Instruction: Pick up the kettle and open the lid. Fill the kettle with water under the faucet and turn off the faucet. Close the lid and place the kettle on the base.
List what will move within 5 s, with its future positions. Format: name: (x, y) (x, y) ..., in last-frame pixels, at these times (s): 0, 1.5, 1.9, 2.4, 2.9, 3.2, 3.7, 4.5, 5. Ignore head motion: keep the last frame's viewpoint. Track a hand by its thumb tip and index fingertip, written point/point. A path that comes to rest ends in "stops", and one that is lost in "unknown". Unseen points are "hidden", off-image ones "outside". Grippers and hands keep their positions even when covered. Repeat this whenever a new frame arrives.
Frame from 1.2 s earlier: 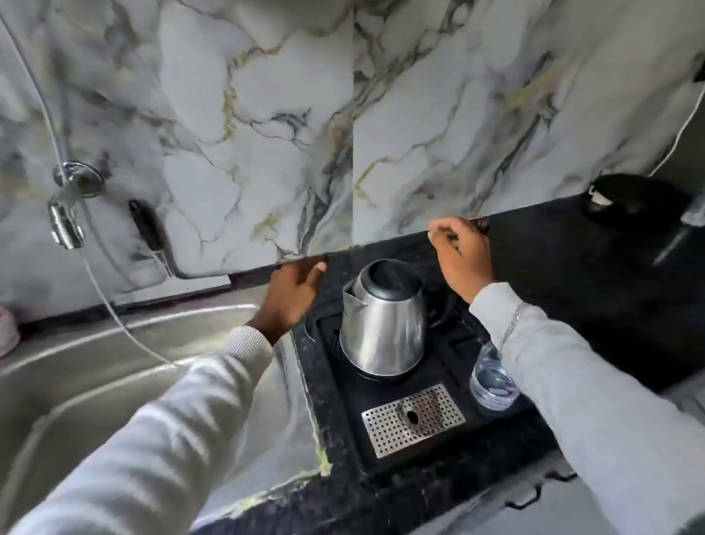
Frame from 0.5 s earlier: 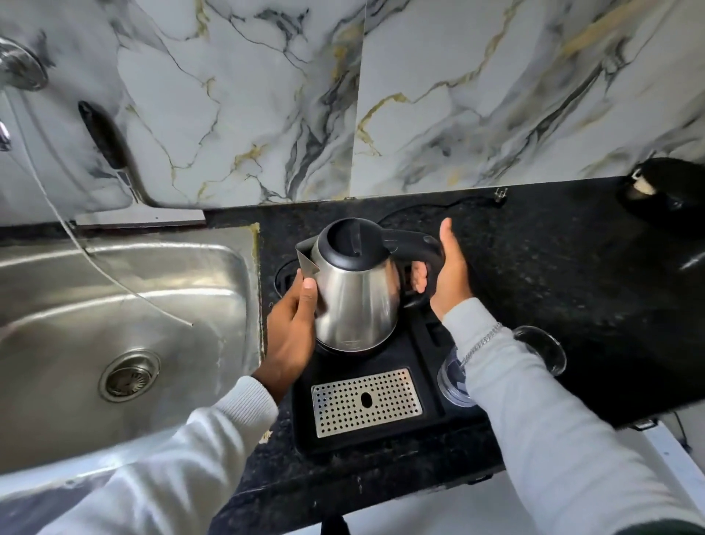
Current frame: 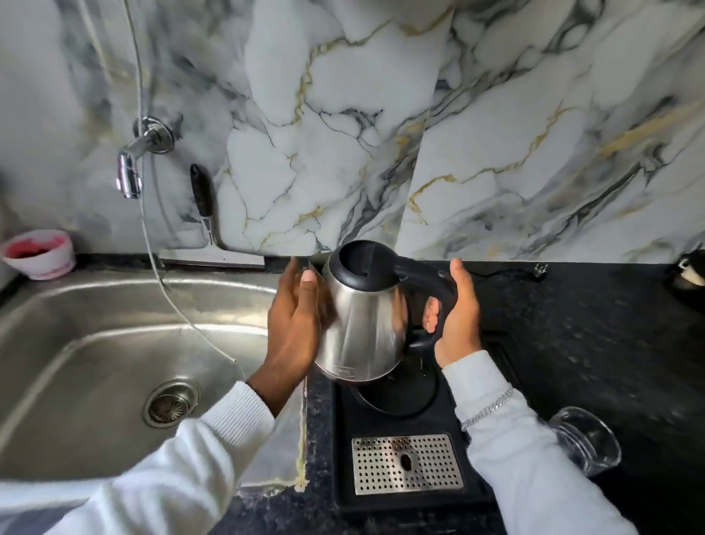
stainless steel kettle with black handle and lid: (362, 314) (133, 268) (132, 261) (124, 257) (122, 254) (120, 252) (121, 254) (120, 262) (139, 270)
left hand: (311, 272)/(310, 264) (77, 192)/(75, 162) (116, 185)/(129, 191) (116, 181)/(127, 181) (107, 174)/(118, 172) (115, 173)/(120, 172) (128, 178)/(121, 178) (116, 183)/(116, 160) (111, 218)/(114, 199)
right hand: (452, 262)/(436, 302) (205, 237)/(195, 270) (207, 230)/(198, 257) (201, 225)/(191, 251) (202, 221)/(189, 249) (200, 218)/(190, 249) (202, 219)/(190, 250) (205, 224)/(199, 258) (234, 217)/(226, 259)

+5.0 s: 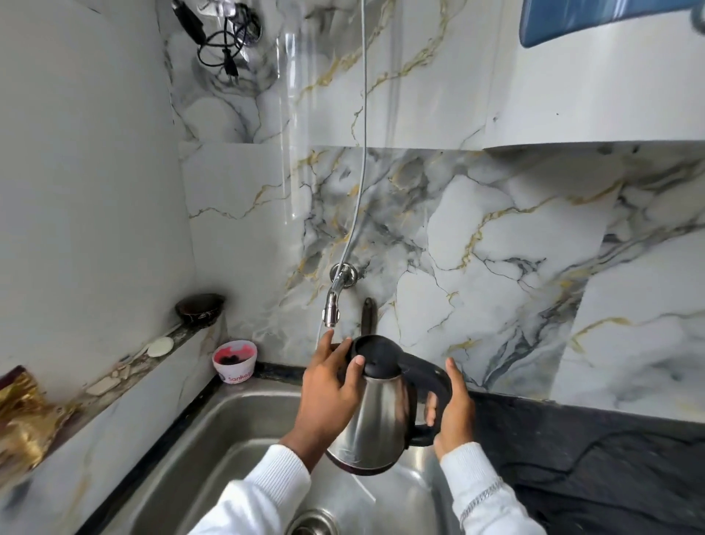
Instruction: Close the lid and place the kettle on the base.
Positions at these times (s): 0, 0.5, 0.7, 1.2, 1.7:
stainless steel kettle with black handle and lid: (371, 406) (449, 429) (525, 462) outside outside
left hand: (360, 358)/(356, 340) (385, 379)/(412, 386) (440, 404)/(476, 419) (569, 469)/(618, 495) (597, 480)/(621, 490)
right hand: (444, 361)/(431, 400) (535, 373)/(522, 411) (620, 398)/(609, 442) outside outside

